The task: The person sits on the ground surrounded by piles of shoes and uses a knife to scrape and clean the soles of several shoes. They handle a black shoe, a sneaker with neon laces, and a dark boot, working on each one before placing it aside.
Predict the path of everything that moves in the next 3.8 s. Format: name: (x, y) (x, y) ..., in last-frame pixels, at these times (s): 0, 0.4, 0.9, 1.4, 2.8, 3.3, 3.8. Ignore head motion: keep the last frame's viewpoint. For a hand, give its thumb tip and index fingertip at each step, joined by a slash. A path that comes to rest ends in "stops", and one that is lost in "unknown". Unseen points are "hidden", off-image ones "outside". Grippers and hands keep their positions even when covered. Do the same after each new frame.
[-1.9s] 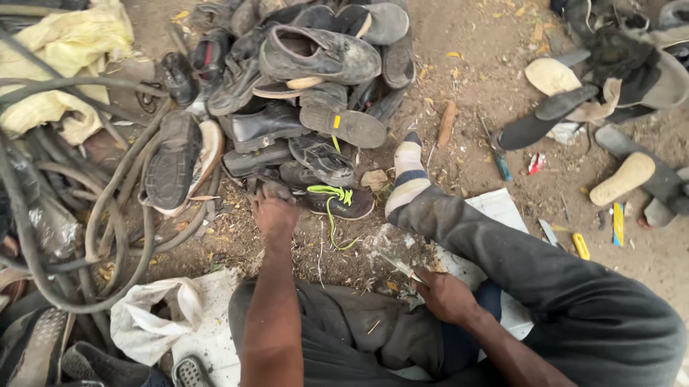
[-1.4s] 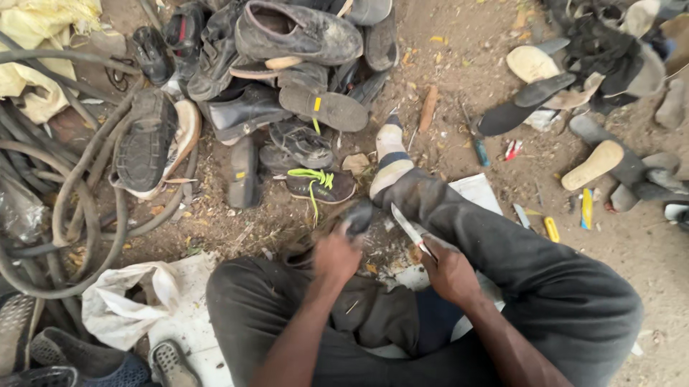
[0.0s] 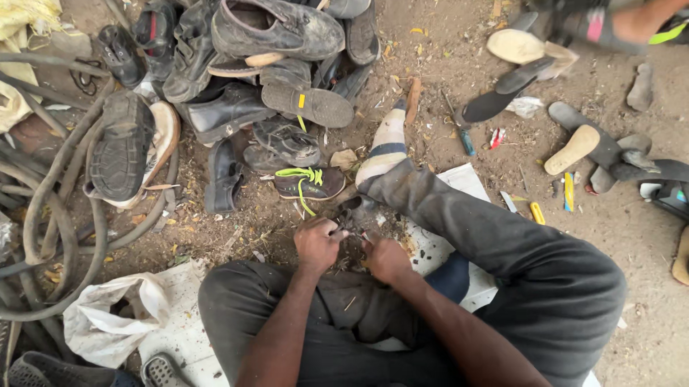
knife: (362, 236) (354, 248) (356, 260) (343, 284) (388, 270) hidden hidden
worn dusty black shoe: (350, 215) (342, 220) (348, 221) (350, 218) (388, 233) (386, 229) (398, 222)
left hand: (347, 232)/(334, 233) (344, 232)/(331, 233) (345, 228)/(336, 232) (344, 224)/(337, 233) (380, 215)/(379, 222) (378, 213)/(381, 212) (379, 224)/(387, 222)
right hand: (367, 257)/(372, 244) (356, 254)/(350, 256) (349, 265)/(350, 257) (339, 296)/(339, 289) (384, 282)/(385, 275) (369, 270)/(367, 261) (381, 256)/(380, 258)

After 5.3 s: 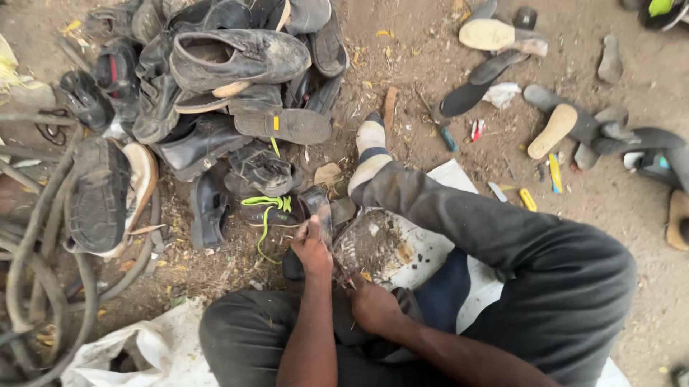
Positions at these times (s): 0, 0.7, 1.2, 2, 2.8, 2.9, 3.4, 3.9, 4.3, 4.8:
knife: (352, 284) (370, 247) (369, 254) (384, 280) (406, 288) (392, 283) (384, 298) (381, 275) (378, 258) (375, 239)
worn dusty black shoe: (312, 220) (342, 216) (336, 216) (347, 225) (367, 227) (366, 228) (354, 239) (335, 251) (333, 291) (341, 209)
left hand: (314, 217)/(321, 219) (356, 241)/(347, 234) (354, 248)/(346, 240) (358, 248)/(358, 241) (354, 238)/(361, 235) (349, 237)/(358, 234) (342, 244)/(337, 236) (340, 265)/(319, 256) (334, 297)/(308, 283) (349, 226)/(321, 215)
right hand: (352, 283)/(357, 271) (368, 256)/(367, 246) (375, 261)/(376, 260) (380, 284)/(384, 283) (410, 307)/(413, 305) (389, 299)/(392, 294) (383, 305)/(383, 288) (374, 270)/(372, 255) (397, 305)/(386, 295) (384, 252)/(381, 241)

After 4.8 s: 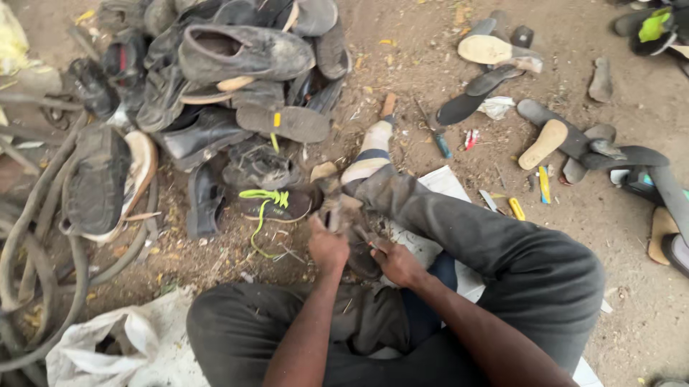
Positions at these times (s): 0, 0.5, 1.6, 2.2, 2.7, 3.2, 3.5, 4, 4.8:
knife: (368, 241) (364, 273) (376, 226) (370, 234) (366, 226) (353, 240) (361, 235) (590, 121) hidden
worn dusty black shoe: (336, 210) (417, 104) hidden hidden hidden hidden hidden hidden hidden
small black shoe: (205, 201) (205, 201) (205, 201) (205, 192) (297, 230) (321, 235) (322, 252) (325, 240) (338, 217)
black sock: hidden hidden hidden hidden hidden hidden hidden (544, 108) (639, 98)
left hand: (343, 227)/(316, 215) (420, 171)/(395, 125) (123, 357)/(85, 363) (237, 212)/(209, 202) (288, 254)/(273, 251) (318, 257)/(317, 246) (298, 281)/(296, 275) (332, 255)/(320, 255) (343, 226)/(336, 227)
right hand: (376, 254)/(374, 244) (365, 282)/(359, 263) (380, 255)/(382, 234) (379, 258)/(381, 236) (369, 258)/(372, 249) (362, 270)/(370, 269) (363, 265)/(372, 264) (486, 173)/(493, 171) (363, 249)/(363, 226)

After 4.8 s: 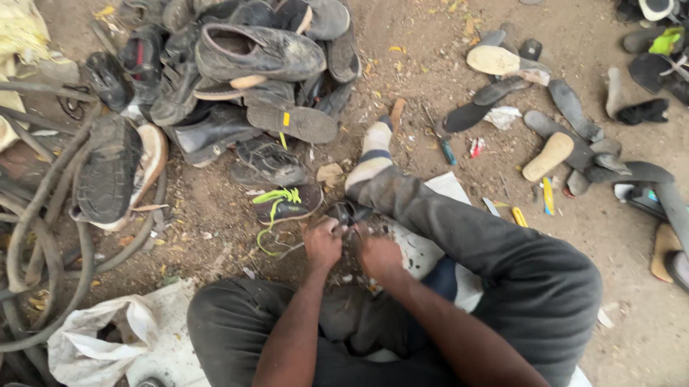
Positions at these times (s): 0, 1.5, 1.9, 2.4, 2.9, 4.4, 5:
knife: hidden (361, 250) (352, 266) (355, 277) (373, 277) (372, 248) (357, 257)
small black shoe: (342, 218) (346, 220) (348, 228) (358, 232) (365, 226) (327, 238) (337, 234)
left hand: (346, 228)/(339, 229) (345, 225)/(337, 231) (343, 229)/(337, 230) (353, 255)/(351, 245) (375, 238)/(365, 237) (359, 229)/(351, 234) (340, 212)/(338, 218)
right hand: (366, 252)/(367, 229) (358, 255)/(358, 246) (351, 280)/(353, 270) (349, 281)/(351, 278) (373, 284)/(374, 274) (375, 259)/(375, 255) (356, 268)/(357, 258)

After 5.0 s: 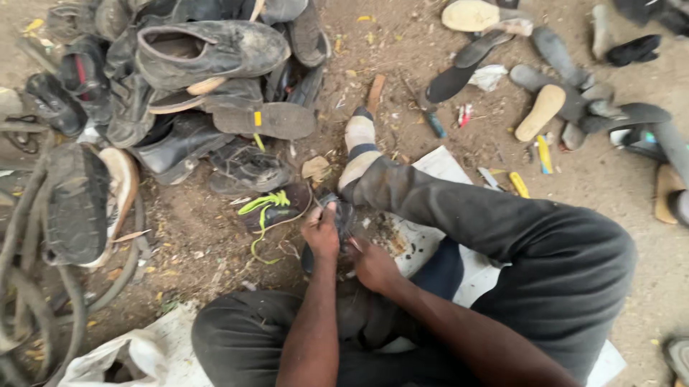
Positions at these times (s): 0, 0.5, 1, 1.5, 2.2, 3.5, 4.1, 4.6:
knife: (355, 245) (366, 263) (354, 249) (364, 268) (367, 264) (358, 251) (360, 239) (372, 217)
small black shoe: (332, 226) (327, 216) (331, 212) (334, 221) (316, 224) (322, 205) hidden hidden
left hand: (331, 202)/(330, 209) (315, 193)/(320, 203) (344, 244)/(334, 238) (344, 234)/(343, 239) (336, 232)/(320, 229) (337, 224)/(317, 225) (387, 148)/(378, 145) (253, 314)/(249, 297)
right hand: (357, 257)/(356, 246) (364, 266)/(365, 262) (355, 256)/(358, 258) (363, 279)/(363, 273) (375, 292)/(377, 279) (366, 262)/(367, 260) (375, 260)/(372, 244) (382, 246)/(377, 229)

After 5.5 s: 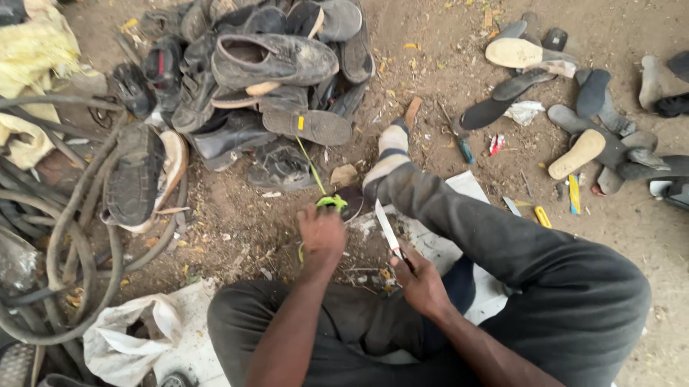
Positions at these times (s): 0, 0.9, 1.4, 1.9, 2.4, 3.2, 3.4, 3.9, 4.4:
knife: (388, 229) (391, 230) (389, 235) (388, 238) (388, 242) (377, 265) (380, 281) (383, 287) (389, 275)
sneaker with neon laces: (336, 206) (360, 224) (364, 229) (361, 228) (361, 228) (362, 232) (364, 236) (377, 245) (393, 238)
left hand: (336, 220)/(332, 216) (369, 230)/(360, 231) (374, 235)/(362, 239) (368, 233)/(361, 234) (367, 235)/(361, 235) (368, 231)/(365, 230) (368, 231)/(366, 233) (374, 234)/(370, 234) (384, 225)/(390, 223)
right hand: (394, 262)/(393, 240) (397, 246)/(395, 230) (393, 252)/(397, 231) (391, 270)/(396, 258) (396, 261)/(396, 253) (377, 277)/(378, 271) (376, 280)/(374, 268) (379, 294)/(385, 284) (382, 289)/(383, 288)

